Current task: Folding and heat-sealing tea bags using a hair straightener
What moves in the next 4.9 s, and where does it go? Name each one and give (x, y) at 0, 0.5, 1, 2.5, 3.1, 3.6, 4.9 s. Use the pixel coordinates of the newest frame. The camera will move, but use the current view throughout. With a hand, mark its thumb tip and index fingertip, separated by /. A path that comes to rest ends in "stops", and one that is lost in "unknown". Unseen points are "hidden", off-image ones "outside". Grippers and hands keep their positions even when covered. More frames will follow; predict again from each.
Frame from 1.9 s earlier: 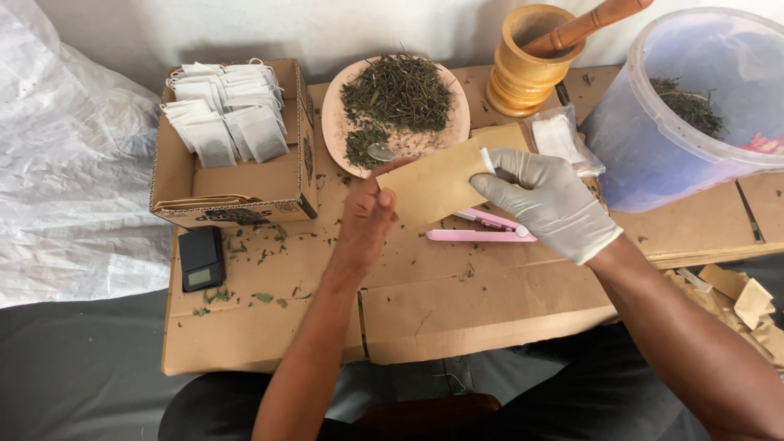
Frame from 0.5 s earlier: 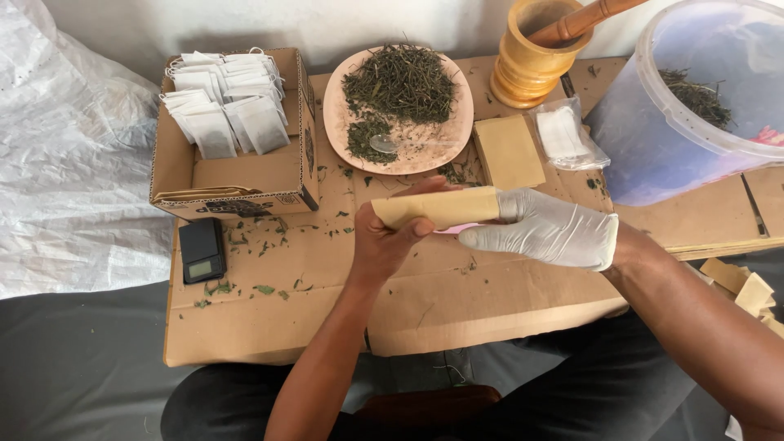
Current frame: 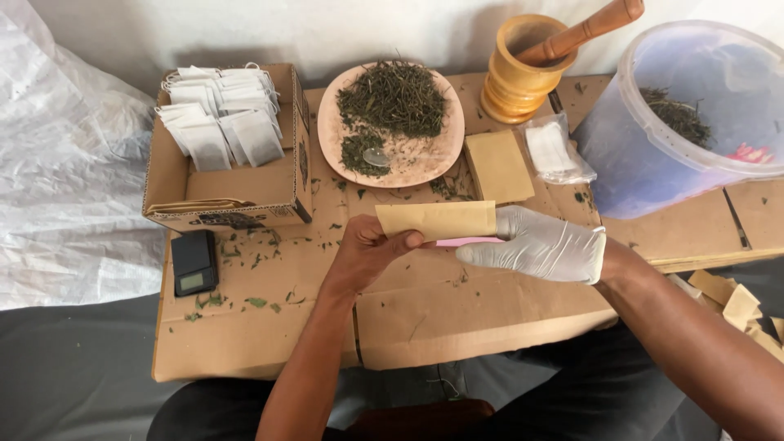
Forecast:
brown paper envelope: (436, 220) (410, 186) (436, 234) (418, 252) (425, 227) (390, 218) (415, 227)
pink hair straightener: (468, 241) (468, 241) (468, 241) (468, 241) (468, 241) (468, 241) (444, 207)
left hand: (419, 236)/(425, 218) (399, 206)/(401, 191) (411, 237)/(413, 224) (406, 206)/(409, 202) (411, 223)/(411, 208) (377, 210)/(379, 201) (401, 221)/(405, 208)
right hand: (458, 258)/(429, 230) (466, 187)/(490, 134) (440, 233)/(454, 234) (413, 230)/(415, 226) (463, 203)/(459, 199) (473, 258)/(482, 211) (452, 226)/(454, 192)

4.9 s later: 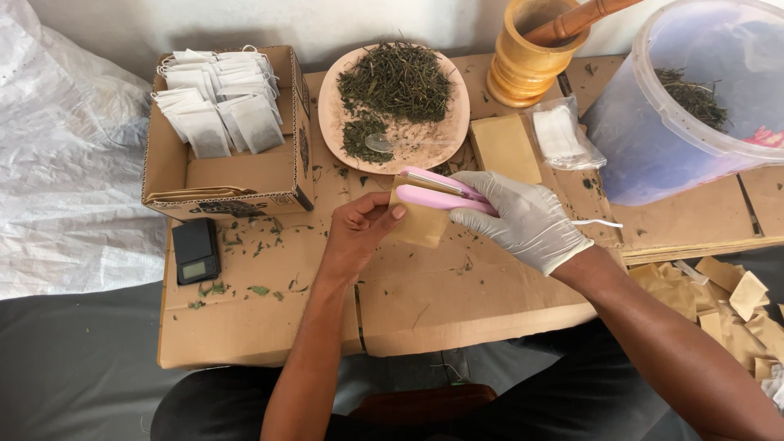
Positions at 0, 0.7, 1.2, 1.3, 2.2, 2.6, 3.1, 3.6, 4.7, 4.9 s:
brown paper envelope: (419, 214) (420, 215) (421, 217) (420, 216) (413, 229) (408, 227) (415, 214) (417, 210) (414, 222) (413, 222)
pink hair straightener: (451, 196) (450, 197) (449, 196) (449, 196) (442, 208) (436, 205) (441, 194) (444, 185) (434, 191) (433, 190)
left hand: (405, 208)/(409, 196) (405, 209)/(410, 198) (407, 209)/(411, 196) (407, 210)/(409, 190) (409, 215)/(405, 186) (403, 212)/(403, 187) (406, 212)/(394, 164) (401, 205)/(404, 194) (403, 212)/(402, 208) (405, 211)/(403, 212)
right hand: (457, 214)/(459, 179) (454, 212)/(456, 183) (454, 211)/(455, 183) (455, 212)/(455, 184) (449, 222)/(447, 198) (435, 222)/(430, 188) (438, 209)/(435, 181) (441, 200)/(439, 171) (430, 203)/(426, 175) (428, 203)/(424, 175)

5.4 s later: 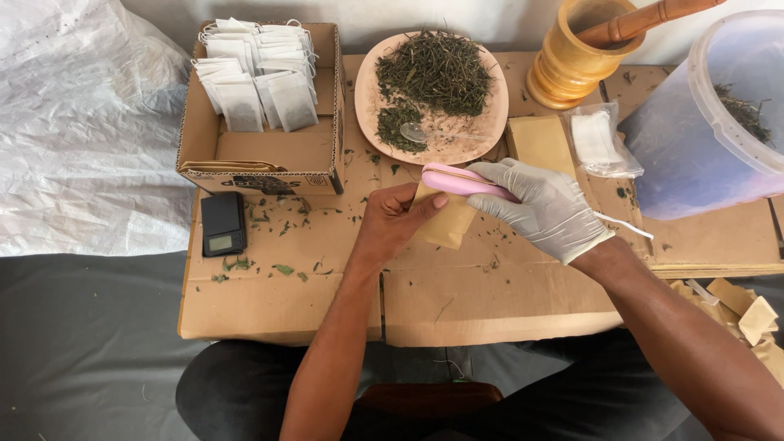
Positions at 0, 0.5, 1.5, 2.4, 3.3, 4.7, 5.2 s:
left hand: (439, 201)/(437, 204) (443, 201)/(440, 206) (449, 213)/(449, 206) (455, 208)/(456, 203) (455, 206)/(458, 198) (447, 200)/(443, 216) (447, 198)/(446, 215)

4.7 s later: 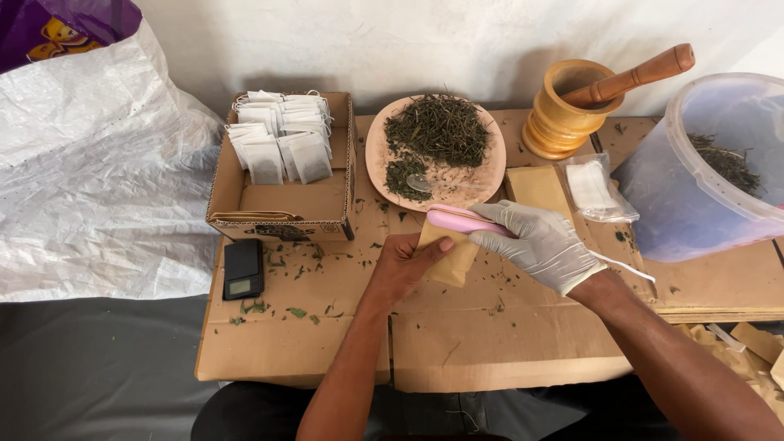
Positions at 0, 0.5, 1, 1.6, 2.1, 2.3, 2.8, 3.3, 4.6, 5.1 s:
left hand: (449, 245)/(446, 260) (449, 243)/(449, 259) (447, 248)/(446, 258) (448, 252)/(449, 254) (451, 257)/(449, 257) (450, 255)/(446, 262) (451, 255)/(448, 254) (461, 255)/(460, 252) (459, 251)/(454, 259) (454, 250)/(453, 255)
right hand: (475, 235)/(474, 208) (473, 235)/(473, 208) (473, 234)/(470, 207) (476, 236)/(473, 209) (477, 237)/(474, 212) (475, 237)/(472, 211) (476, 235)/(474, 211) (477, 242)/(468, 227) (473, 239)/(465, 225) (471, 240)/(472, 217)

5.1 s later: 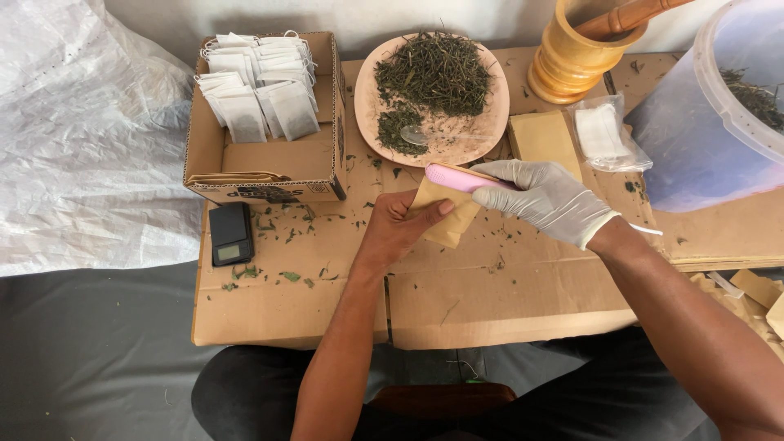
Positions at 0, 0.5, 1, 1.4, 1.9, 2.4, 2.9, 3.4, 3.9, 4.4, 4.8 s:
brown paper envelope: (446, 211) (444, 210) (442, 209) (440, 210) (431, 198) (409, 184) (399, 178) (402, 165) (423, 172) (430, 184) (300, 219)
pink hair straightener: (473, 181) (472, 182) (469, 180) (466, 185) (488, 175) (518, 202) (514, 220) (516, 236) stops
left hand: (453, 208)/(452, 213) (448, 207)/(444, 213) (453, 204)/(448, 213) (449, 205)/(447, 211) (441, 197)/(438, 207) (418, 175)/(416, 183) (414, 170)/(412, 180) (417, 163)/(420, 165) (436, 170)/(439, 165) (419, 192)/(436, 136) (330, 152)/(343, 131)
right hand: (471, 196)/(473, 171) (467, 195)/(469, 167) (471, 194)/(471, 168) (470, 195)/(469, 167) (480, 184)/(478, 146) (508, 220)/(514, 185) (503, 232)/(508, 193) (509, 208)/(513, 186) (459, 191)/(464, 178) (458, 165)/(449, 157) (420, 153)/(413, 124)

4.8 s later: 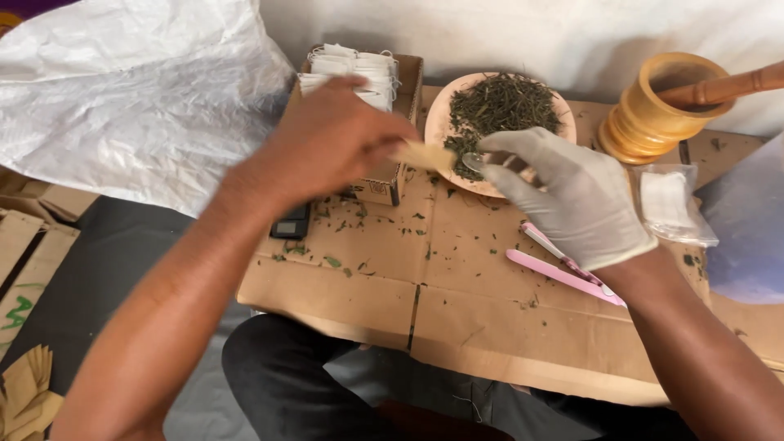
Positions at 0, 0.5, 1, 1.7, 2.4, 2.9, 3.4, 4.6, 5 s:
brown paper envelope: (423, 156) (320, 141) (317, 155) (333, 148) stops
white tea bag: (373, 118) (373, 118) (373, 118) (373, 118) (375, 119) (365, 116) (435, 147) (486, 218) (461, 211)
left hand: (405, 153)/(420, 138) (316, 127)/(328, 125) (300, 138)/(314, 136) (315, 122)/(321, 116) (379, 122)/(349, 108) (361, 123)/(350, 126) (434, 164)/(426, 158) (482, 221)/(469, 170) (456, 219)/(454, 171)
right hand: (485, 169)/(485, 143) (510, 287)/(498, 277) (497, 300)/(489, 292) (479, 284)/(473, 279) (475, 275)/(465, 268) (474, 278)/(466, 271) (518, 191)/(514, 166) (491, 214)/(500, 208) (578, 274)/(592, 247)

